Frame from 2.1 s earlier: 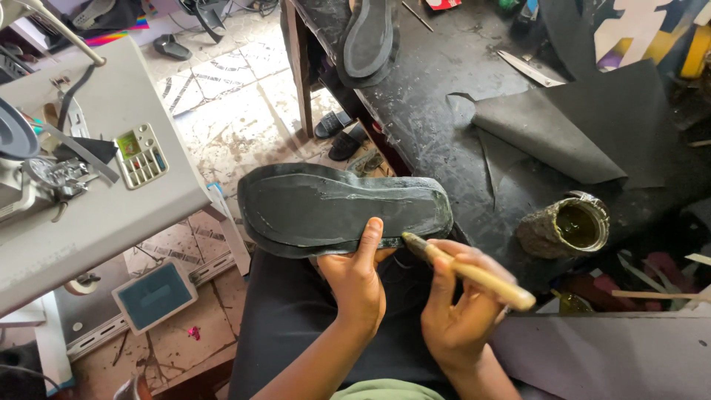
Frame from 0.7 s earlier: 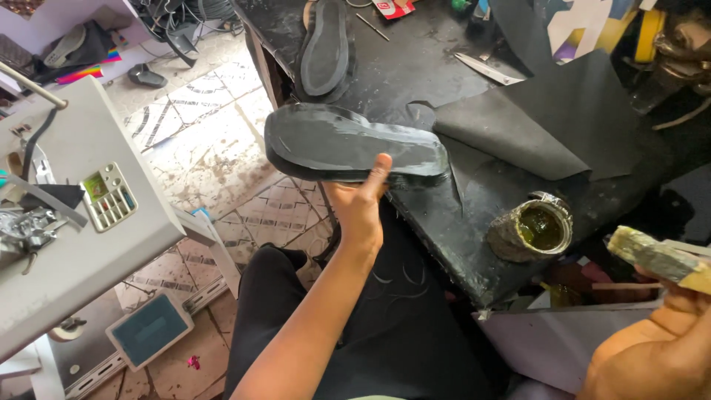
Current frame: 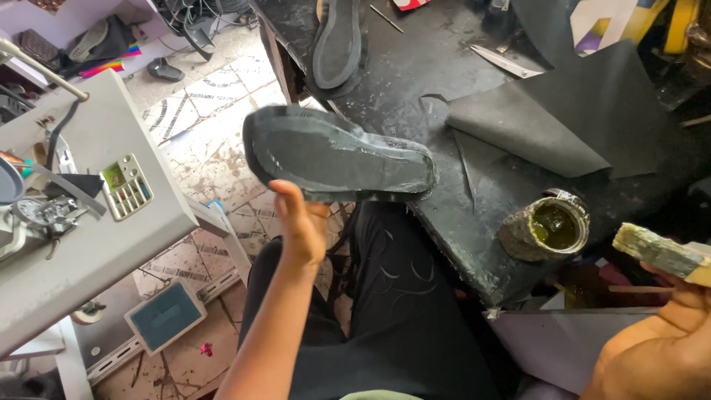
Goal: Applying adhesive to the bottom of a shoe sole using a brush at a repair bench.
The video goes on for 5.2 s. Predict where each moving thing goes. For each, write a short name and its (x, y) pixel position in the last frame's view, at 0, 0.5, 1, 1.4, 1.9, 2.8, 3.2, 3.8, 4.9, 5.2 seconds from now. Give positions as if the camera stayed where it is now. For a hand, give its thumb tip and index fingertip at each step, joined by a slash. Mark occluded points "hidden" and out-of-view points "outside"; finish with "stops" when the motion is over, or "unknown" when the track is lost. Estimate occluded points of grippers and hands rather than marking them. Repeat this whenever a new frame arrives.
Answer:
black shoe sole: (337, 156) (334, 192) (347, 189) (359, 218) (362, 221) (376, 225) (377, 226) (375, 224) (377, 220) (378, 217)
wooden-handled glue brush: (680, 259) (688, 233) (697, 206) (580, 207) (618, 202) (652, 192) (673, 132) (435, 194) (430, 224) (417, 246)
left hand: (276, 185)/(299, 150) (279, 203)/(285, 187) (294, 219)/(291, 197) (321, 252)/(319, 234) (326, 256)/(326, 233) (342, 257)/(347, 232) (347, 260)/(349, 241) (348, 258)/(348, 244) (353, 255)/(352, 246) (353, 252)/(352, 242)

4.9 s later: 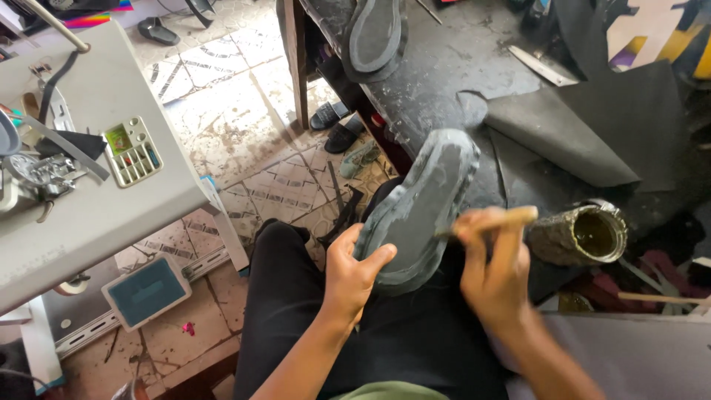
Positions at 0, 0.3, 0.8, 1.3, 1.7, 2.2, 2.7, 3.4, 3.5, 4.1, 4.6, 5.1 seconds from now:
black shoe sole: (420, 213) (422, 210) (421, 210) (422, 210) (421, 209) (421, 211) (418, 210) (413, 210) (413, 208) (408, 208) (404, 196) (395, 196)
wooden-handled glue brush: (487, 222) (471, 243) (469, 256) (484, 214) (475, 241) (469, 256) (471, 222) (542, 247) (560, 228) (517, 196) (472, 287) (465, 303)
left hand: (392, 246)/(391, 237) (394, 244)/(392, 233) (396, 243)/(394, 233) (395, 243)/(393, 232) (393, 242)/(392, 230) (393, 243)/(392, 231) (393, 242)/(392, 233) (385, 244)/(385, 229) (381, 245)/(383, 226) (378, 241)/(381, 224) (381, 233)/(380, 217) (379, 232)/(374, 216)
right hand: (467, 220)/(478, 212) (457, 242)/(464, 236) (453, 252)/(463, 246) (464, 217)/(473, 209) (457, 238)/(468, 233) (453, 251)/(462, 247) (460, 219)/(466, 215) (504, 242)/(520, 231) (522, 215)/(545, 211) (492, 189)/(512, 185) (449, 282)/(469, 272) (444, 295)/(468, 284)

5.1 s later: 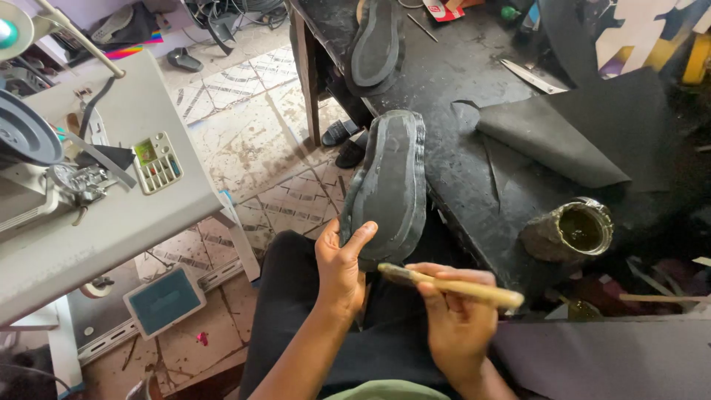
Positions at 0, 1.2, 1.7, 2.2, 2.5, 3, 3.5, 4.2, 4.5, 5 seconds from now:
black shoe sole: (387, 192) (403, 205) (407, 213) (407, 220) (429, 182) (377, 183) (380, 145) (412, 185) (423, 202) (427, 208)
wooden-handled glue brush: (450, 286) (572, 142) (545, 124) (466, 98) (383, 184) (531, 210) (497, 227) (702, 204) (606, 203) (597, 206)
left hand: (372, 226)/(368, 211) (383, 245)/(381, 232) (384, 253)/(382, 241) (384, 250)/(378, 236) (391, 248)/(376, 232) (353, 228)/(352, 211) (367, 181)/(359, 164) (389, 219)/(386, 199) (398, 234)/(396, 214) (402, 239)/(401, 218)
right hand: (431, 279)/(452, 268) (542, 141)/(562, 134) (509, 128)/(527, 116) (450, 116)/(467, 112) (384, 203)/(389, 189) (504, 210)/(512, 197) (476, 227)/(482, 213) (679, 198)/(698, 197) (590, 209)/(605, 203) (585, 213)/(604, 209)

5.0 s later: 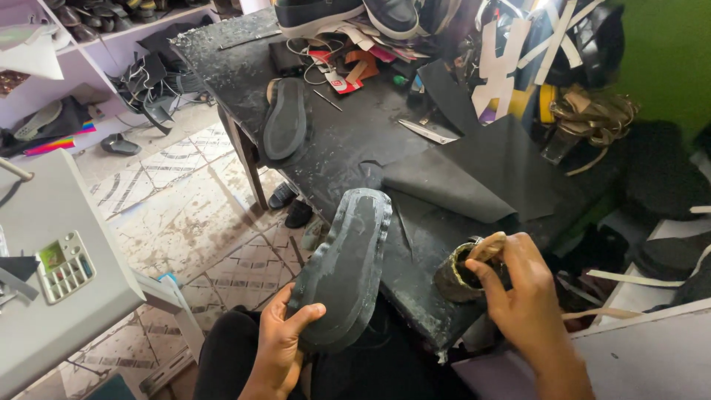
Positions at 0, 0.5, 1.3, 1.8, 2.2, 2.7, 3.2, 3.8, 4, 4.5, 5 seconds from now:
black shoe sole: (343, 270) (343, 274) (339, 282) (336, 278) (335, 280) stops
wooden-handled glue brush: (482, 252) (495, 251) (552, 216) (555, 260) (461, 243) (388, 214) (383, 202) (379, 188) (380, 237) (372, 240) (363, 280)
left hand: (320, 309)/(321, 284) (320, 314)/(319, 290) (315, 320)/(314, 301) (313, 317)/(313, 298) (309, 318)/(310, 300) (308, 318)/(308, 303) stops
right hand: (473, 261)/(488, 254) (482, 258)/(497, 253) (580, 223)/(573, 231) (550, 249)/(554, 251) (426, 239)/(435, 229) (371, 222)/(379, 216) (372, 211)/(376, 204) (369, 198)/(374, 191) (367, 245)/(370, 240) (359, 251)/(362, 248) (347, 292)/(350, 287)

